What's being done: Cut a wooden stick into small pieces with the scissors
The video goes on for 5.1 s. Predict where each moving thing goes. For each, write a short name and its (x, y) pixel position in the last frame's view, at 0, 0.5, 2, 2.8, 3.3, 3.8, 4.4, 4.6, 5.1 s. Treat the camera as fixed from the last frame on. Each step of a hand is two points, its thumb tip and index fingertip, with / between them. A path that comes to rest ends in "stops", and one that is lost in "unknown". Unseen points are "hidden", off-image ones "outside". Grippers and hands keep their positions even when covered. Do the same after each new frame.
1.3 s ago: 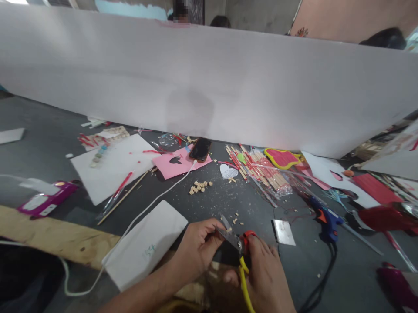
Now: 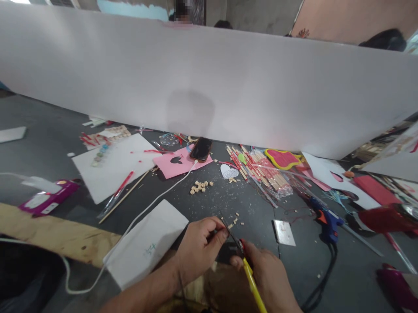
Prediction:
scissors with red and yellow handles: (244, 258) (243, 253) (243, 252) (243, 254) (254, 244) (258, 246) (249, 245) (249, 246) (259, 240)
thin wooden stick: (218, 230) (217, 228) (213, 226) (218, 227) (209, 223) (208, 211) (189, 221) (188, 221) (206, 216)
left hand: (225, 229)/(227, 237) (222, 227)/(225, 233) (224, 228)/(226, 232) (222, 226)/(223, 234) (216, 223)/(217, 228) (211, 210)/(218, 205) (226, 225)/(234, 230) (227, 227)/(236, 232) (222, 213)/(220, 214)
right hand: (235, 255)/(238, 248) (233, 254)/(240, 264) (234, 256)/(242, 239) (233, 255)/(237, 259) (245, 244)/(252, 238) (255, 248)/(261, 243) (249, 259)/(255, 242) (248, 261)/(253, 238) (249, 248)/(259, 232)

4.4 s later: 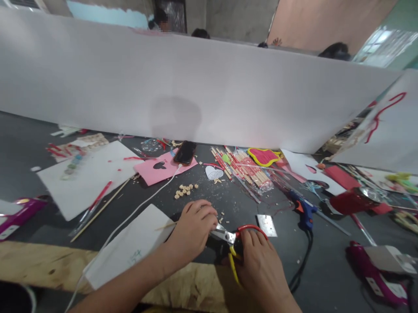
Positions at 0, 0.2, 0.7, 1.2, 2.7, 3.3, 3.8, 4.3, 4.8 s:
scissors with red and yellow handles: (234, 242) (233, 242) (242, 235) (226, 242) (226, 244) (229, 241) stops
thin wooden stick: (171, 225) (171, 225) (186, 218) (172, 221) (175, 220) stops
left hand: (209, 224)/(217, 229) (210, 226)/(219, 230) (202, 213)/(201, 214) (209, 222)/(206, 221) (211, 222)/(206, 226) (210, 221)/(208, 224) (210, 222)/(207, 222) (211, 223)/(206, 225) (210, 223)/(206, 225)
right hand: (234, 255)/(239, 237) (234, 257)/(237, 234) (234, 244)/(242, 227) (222, 252)/(230, 230) (223, 255)/(230, 237) (225, 248)/(233, 237) (226, 255)/(233, 236) (232, 258)/(232, 235) (225, 254)/(232, 235)

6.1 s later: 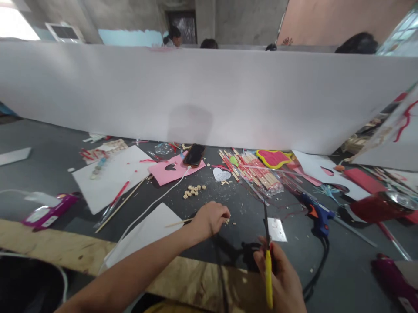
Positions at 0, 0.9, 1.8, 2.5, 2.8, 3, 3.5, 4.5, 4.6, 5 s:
scissors with red and yellow handles: (268, 246) (262, 246) (258, 249) (257, 248) (257, 248) (262, 247) (258, 248) (265, 232) stops
thin wooden stick: (182, 223) (183, 222) (183, 222) (183, 222) (180, 224) (177, 225) (197, 217) (204, 224) (204, 225) (201, 231)
left hand: (225, 219)/(229, 220) (226, 219)/(225, 218) (228, 216)/(228, 215) (231, 214)/(232, 215) (227, 213)/(228, 214) (218, 215)/(219, 215) (196, 219)/(196, 218) (210, 221)/(214, 226) (209, 223)/(214, 228) (205, 230)/(208, 236)
right hand: (255, 253)/(258, 242) (250, 253)/(252, 243) (247, 257)/(251, 244) (246, 257)/(250, 245) (247, 256)/(251, 242) (251, 253)/(253, 241) (248, 261)/(254, 241) (274, 243)/(276, 236) (276, 244)/(277, 239) (274, 244)/(280, 243)

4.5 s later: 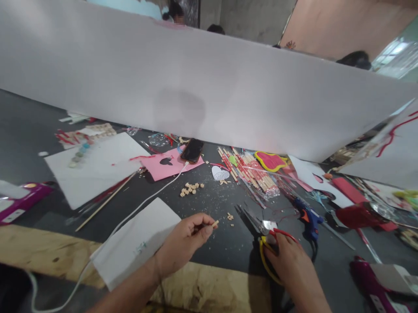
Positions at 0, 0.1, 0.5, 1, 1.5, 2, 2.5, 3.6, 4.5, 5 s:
thin wooden stick: (206, 228) (206, 229) (203, 235) (207, 241) (205, 236) (211, 238) (212, 239) (214, 243) (213, 244) (203, 247)
left hand: (213, 226)/(216, 230) (213, 228)/(216, 233) (208, 235)/(210, 241) (212, 241)/(218, 244) (212, 237)/(215, 241) (220, 236)/(221, 240) (221, 237)/(220, 242) (221, 241)/(219, 248) (219, 244)/(219, 251) (218, 246)/(218, 254)
right hand: (269, 246)/(272, 239) (271, 247)/(272, 242) (271, 248)/(275, 246) (236, 228)/(231, 223) (235, 227)/(232, 230) (230, 241)/(227, 238) (224, 241)/(222, 241) (226, 246)/(223, 249) (225, 248)/(222, 252) (224, 247)/(222, 257)

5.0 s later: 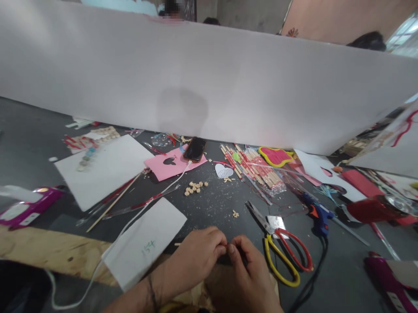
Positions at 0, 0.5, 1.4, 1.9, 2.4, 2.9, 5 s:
thin wooden stick: (209, 245) (213, 245) (216, 244) (217, 245) (216, 246) (213, 244) (204, 235)
left hand: (224, 244)/(225, 252) (225, 246)/(227, 252) (226, 246)/(226, 250) (226, 246)/(226, 250) (223, 248)/(226, 249) (225, 243)/(223, 246) (212, 233)/(209, 240)
right hand: (230, 245)/(229, 255) (232, 243)/(231, 255) (230, 247)/(228, 253) (233, 246)/(229, 252) (232, 245)/(231, 255) (233, 243)/(233, 254) (248, 250)/(237, 234)

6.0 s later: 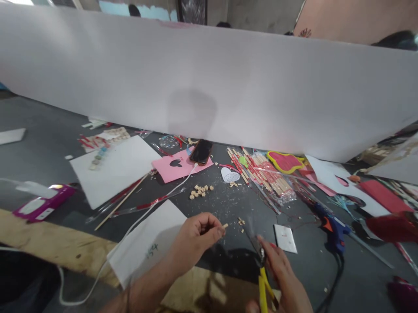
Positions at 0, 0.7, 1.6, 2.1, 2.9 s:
scissors with red and yellow handles: (263, 265) (243, 266) stops
left hand: (224, 228)/(220, 234) (226, 234)/(224, 240) (226, 236)/(224, 240) (228, 235)/(226, 242) (228, 239)/(225, 242)
right hand: (247, 292)/(259, 239) (235, 297)/(238, 244) (238, 276)/(237, 241) (238, 282)/(236, 244) (235, 280)/(235, 244)

